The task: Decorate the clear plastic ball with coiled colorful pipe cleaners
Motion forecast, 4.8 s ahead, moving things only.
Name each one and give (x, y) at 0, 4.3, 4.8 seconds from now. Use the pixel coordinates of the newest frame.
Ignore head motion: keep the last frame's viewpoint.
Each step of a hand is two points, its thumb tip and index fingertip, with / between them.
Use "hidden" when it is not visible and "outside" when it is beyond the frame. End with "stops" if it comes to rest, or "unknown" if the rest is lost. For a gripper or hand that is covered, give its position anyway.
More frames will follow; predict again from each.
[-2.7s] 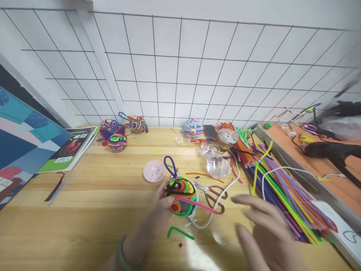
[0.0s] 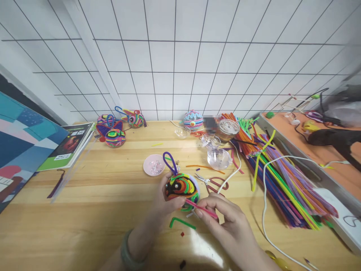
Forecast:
plastic ball decorated with colorful pipe cleaners and a purple loop: (182, 192) (163, 178) (164, 178)
pink pipe cleaner: (197, 206) (175, 196) (176, 196)
left hand: (186, 198)/(179, 174) (158, 193)/(157, 162) (158, 193)/(157, 162)

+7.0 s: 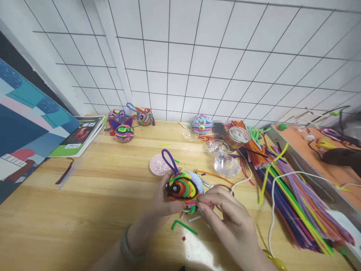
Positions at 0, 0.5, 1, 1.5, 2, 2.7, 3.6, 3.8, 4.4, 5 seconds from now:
plastic ball decorated with colorful pipe cleaners and a purple loop: (185, 190) (185, 192) (187, 194) (190, 196) (188, 197) (188, 197) (192, 199) stops
pink pipe cleaner: (193, 201) (194, 201) (193, 200) (194, 198) (194, 200) (194, 199) (196, 195) stops
left hand: (184, 208)/(180, 172) (189, 204)/(183, 174) (189, 203)/(187, 177) (184, 187)/(190, 177) (194, 204)/(189, 179) (192, 203)/(187, 179) (177, 182)/(194, 176) (174, 180)/(190, 172) (200, 221)/(188, 172) (203, 223)/(186, 173)
right hand: (201, 204)/(198, 205) (202, 201)/(199, 205) (201, 198)/(201, 205) (204, 197)/(204, 204) (202, 199)/(203, 207) (199, 198)/(202, 206) (203, 198)/(208, 202) (209, 195)/(212, 200) (212, 197)/(215, 202) (214, 199)/(215, 203)

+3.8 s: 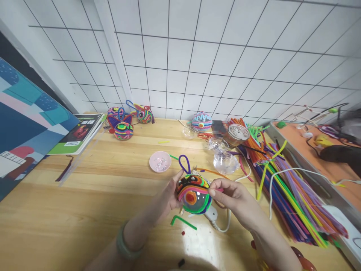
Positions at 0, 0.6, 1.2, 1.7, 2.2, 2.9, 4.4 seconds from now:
plastic ball decorated with colorful pipe cleaners and a purple loop: (194, 194) (195, 195) (194, 194) (199, 202) (200, 204) (200, 206) (188, 191)
pink pipe cleaner: (198, 189) (198, 189) (198, 191) (201, 214) (201, 218) (202, 222) (197, 198)
left hand: (173, 176)/(190, 169) (199, 216)/(188, 168) (202, 217)/(186, 170) (199, 239)/(187, 176) (200, 238)/(188, 173) (202, 243)/(192, 181) (193, 199)/(184, 173)
right hand: (208, 191)/(211, 196) (211, 192)/(214, 197) (213, 194)/(214, 198) (220, 206)/(214, 191) (217, 209)/(208, 185) (218, 211)/(210, 186) (205, 199)/(200, 181)

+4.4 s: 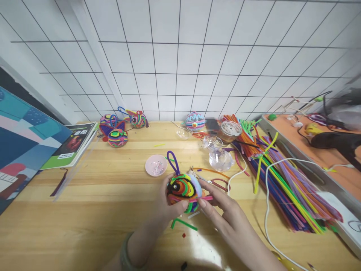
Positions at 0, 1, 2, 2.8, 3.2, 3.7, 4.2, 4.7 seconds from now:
plastic ball decorated with colorful pipe cleaners and a purple loop: (184, 193) (184, 193) (202, 192) (204, 202) (199, 199) (177, 188) (173, 184) (175, 184)
pink pipe cleaner: (192, 199) (191, 201) (199, 187) (205, 199) (204, 201) (193, 202) (188, 197) (183, 191)
left hand: (188, 200)/(179, 175) (190, 202)/(177, 174) (196, 211)/(187, 175) (190, 221)/(190, 182) (172, 227)/(187, 177) (182, 211)/(170, 171) (180, 195)/(164, 166) (180, 189)/(169, 168)
right hand: (200, 199)/(196, 181) (196, 201)/(193, 180) (216, 186)/(209, 196) (224, 202)/(213, 189) (219, 203)/(209, 184) (192, 205)/(193, 177) (186, 199)/(186, 173) (188, 193)/(185, 170)

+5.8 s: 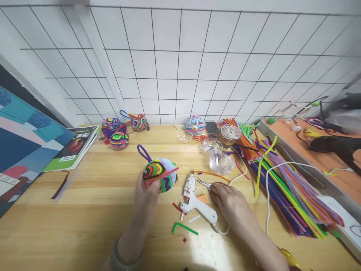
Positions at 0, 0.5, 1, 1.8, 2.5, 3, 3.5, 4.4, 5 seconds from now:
plastic ball decorated with colorful pipe cleaners and a purple loop: (160, 175) (161, 177) (167, 179) (171, 183) (171, 181) (175, 186) (172, 183) stops
pink pipe cleaner: (162, 175) (164, 173) (171, 180) (183, 193) (165, 172) (176, 184) stops
red-handled scissors: (213, 190) (222, 185) (200, 205) (204, 208) (217, 192) (215, 194) (217, 191) (207, 203) (201, 202)
left hand: (160, 176)/(157, 165) (162, 176)/(161, 166) (168, 181)/(161, 166) (179, 193)/(160, 171) (163, 176)/(168, 172) (173, 186)/(175, 172) (172, 187)/(166, 167) (173, 185)/(167, 169) (174, 186)/(164, 170)
right hand: (214, 192)/(210, 189) (221, 186)/(220, 177) (203, 210)/(197, 195) (207, 212)/(202, 200) (219, 193)/(218, 195) (204, 193)/(199, 183) (221, 191)/(220, 197) (206, 208)/(202, 193) (202, 209)/(198, 193)

